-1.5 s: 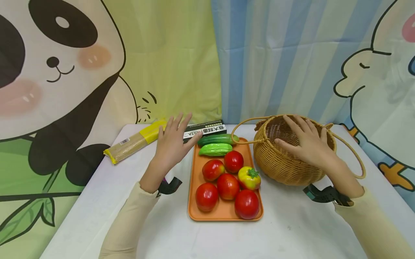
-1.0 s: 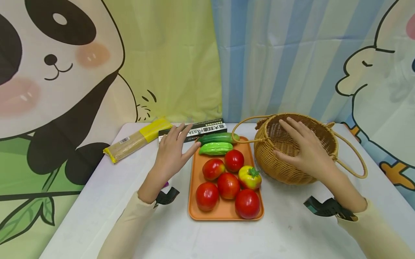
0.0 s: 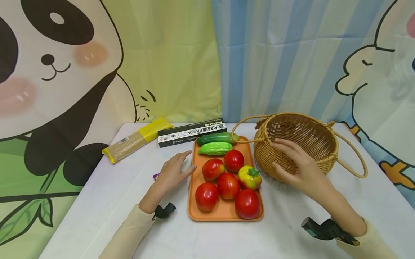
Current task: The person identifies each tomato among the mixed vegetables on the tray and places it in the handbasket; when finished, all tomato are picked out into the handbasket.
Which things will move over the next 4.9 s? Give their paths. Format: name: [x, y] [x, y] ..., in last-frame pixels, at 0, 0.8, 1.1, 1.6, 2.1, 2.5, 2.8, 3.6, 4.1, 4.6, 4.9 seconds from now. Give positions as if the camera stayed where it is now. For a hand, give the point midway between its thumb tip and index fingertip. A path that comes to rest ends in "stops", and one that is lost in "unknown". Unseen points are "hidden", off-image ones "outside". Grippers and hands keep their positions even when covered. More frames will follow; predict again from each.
large red tomato: [247, 204] [247, 204] [247, 204] [247, 204] [247, 205] [247, 205] [247, 204] [248, 205] [250, 200] [255, 187] [256, 182]
right hand: [273, 156] [264, 172] [257, 179] [248, 195] [243, 206] [243, 208] [244, 207] [245, 207] [248, 202] [255, 192] [256, 186]

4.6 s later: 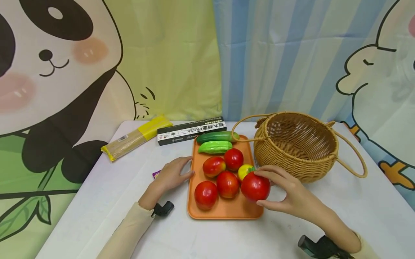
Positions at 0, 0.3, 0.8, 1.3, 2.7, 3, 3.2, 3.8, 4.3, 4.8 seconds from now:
large red tomato: [255, 186] [257, 181] [263, 171] [275, 160] [295, 140] [295, 140] [295, 140] [278, 144] [278, 144] hidden
right hand: [255, 191] [256, 185] [263, 174] [276, 163] [298, 141] [297, 140] [296, 141] [295, 141] [293, 143] [293, 144]

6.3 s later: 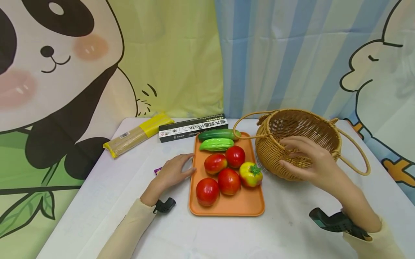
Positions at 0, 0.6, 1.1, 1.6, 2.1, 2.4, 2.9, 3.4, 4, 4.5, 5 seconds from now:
yellow-red tomato with green stem: [251, 175] [251, 175] [251, 175] [251, 175] [250, 175] [250, 175] [251, 177] [252, 175] [254, 170] [257, 166] [264, 160]
right hand: [281, 156] [267, 166] [257, 171] [250, 176] [246, 176] [246, 178] [247, 179] [248, 177] [249, 172] [254, 168] [262, 164]

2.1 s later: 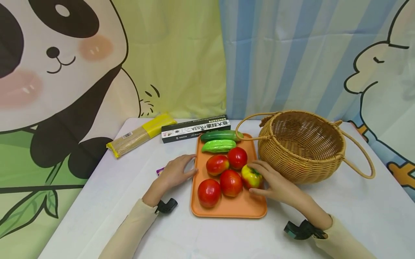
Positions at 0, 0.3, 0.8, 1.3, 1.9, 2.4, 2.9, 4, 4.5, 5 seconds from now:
yellow-red tomato with green stem: [252, 176] [253, 177] [253, 178] [254, 177] [256, 172] [260, 168] [267, 162] [298, 145] [307, 141] [309, 140]
right hand: [248, 178] [248, 179] [249, 180] [250, 179] [252, 174] [257, 170] [265, 166] [295, 150] [304, 145] [307, 141]

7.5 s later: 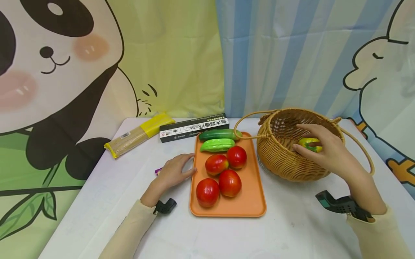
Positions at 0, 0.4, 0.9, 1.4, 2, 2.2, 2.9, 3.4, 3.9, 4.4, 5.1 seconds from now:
right hand: [295, 138] [292, 138] [286, 143] [269, 150] [252, 161] [247, 166] [229, 180] [227, 188] [228, 187] [228, 187] [232, 183]

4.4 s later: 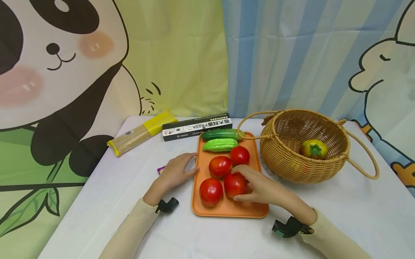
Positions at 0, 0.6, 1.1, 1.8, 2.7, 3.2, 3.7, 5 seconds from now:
red tomato: [235, 186] [240, 181] [245, 174] [256, 161] [273, 144] [283, 139] [294, 136] [296, 139]
right hand: [231, 187] [235, 183] [240, 176] [253, 163] [273, 147] [284, 140] [294, 136] [295, 138]

